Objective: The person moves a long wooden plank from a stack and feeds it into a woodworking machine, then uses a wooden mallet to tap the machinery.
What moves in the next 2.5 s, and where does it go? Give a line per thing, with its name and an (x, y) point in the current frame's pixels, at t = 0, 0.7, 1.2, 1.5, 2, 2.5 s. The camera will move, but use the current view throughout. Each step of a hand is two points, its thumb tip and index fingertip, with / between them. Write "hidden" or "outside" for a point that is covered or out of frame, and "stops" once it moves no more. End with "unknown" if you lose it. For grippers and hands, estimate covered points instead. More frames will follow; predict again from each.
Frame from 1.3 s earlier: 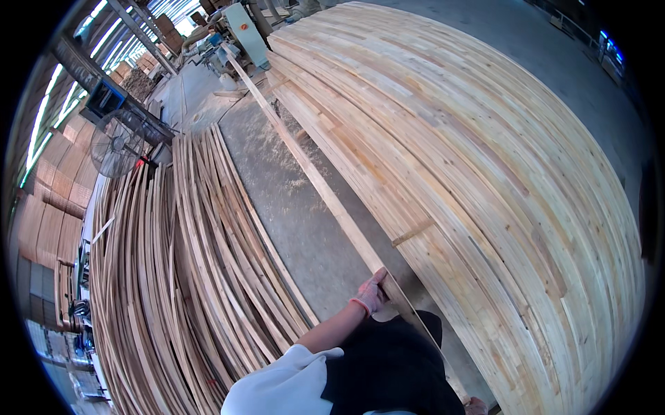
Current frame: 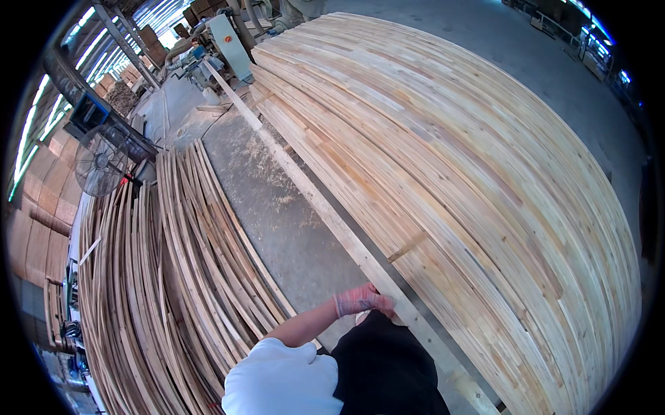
long pale wooden plank: (322, 207) (333, 188) (318, 190) (310, 179) (311, 164) (300, 112)
left hand: (390, 302)/(398, 298) (359, 243)/(373, 243) (362, 259)/(370, 261) (325, 214)/(334, 217) (376, 265)/(383, 277) (342, 225)/(354, 229)
right hand: outside (455, 310)/(456, 316) (420, 310)/(427, 308) (438, 337)/(440, 342) (390, 269)/(397, 265) (488, 290)/(500, 286)

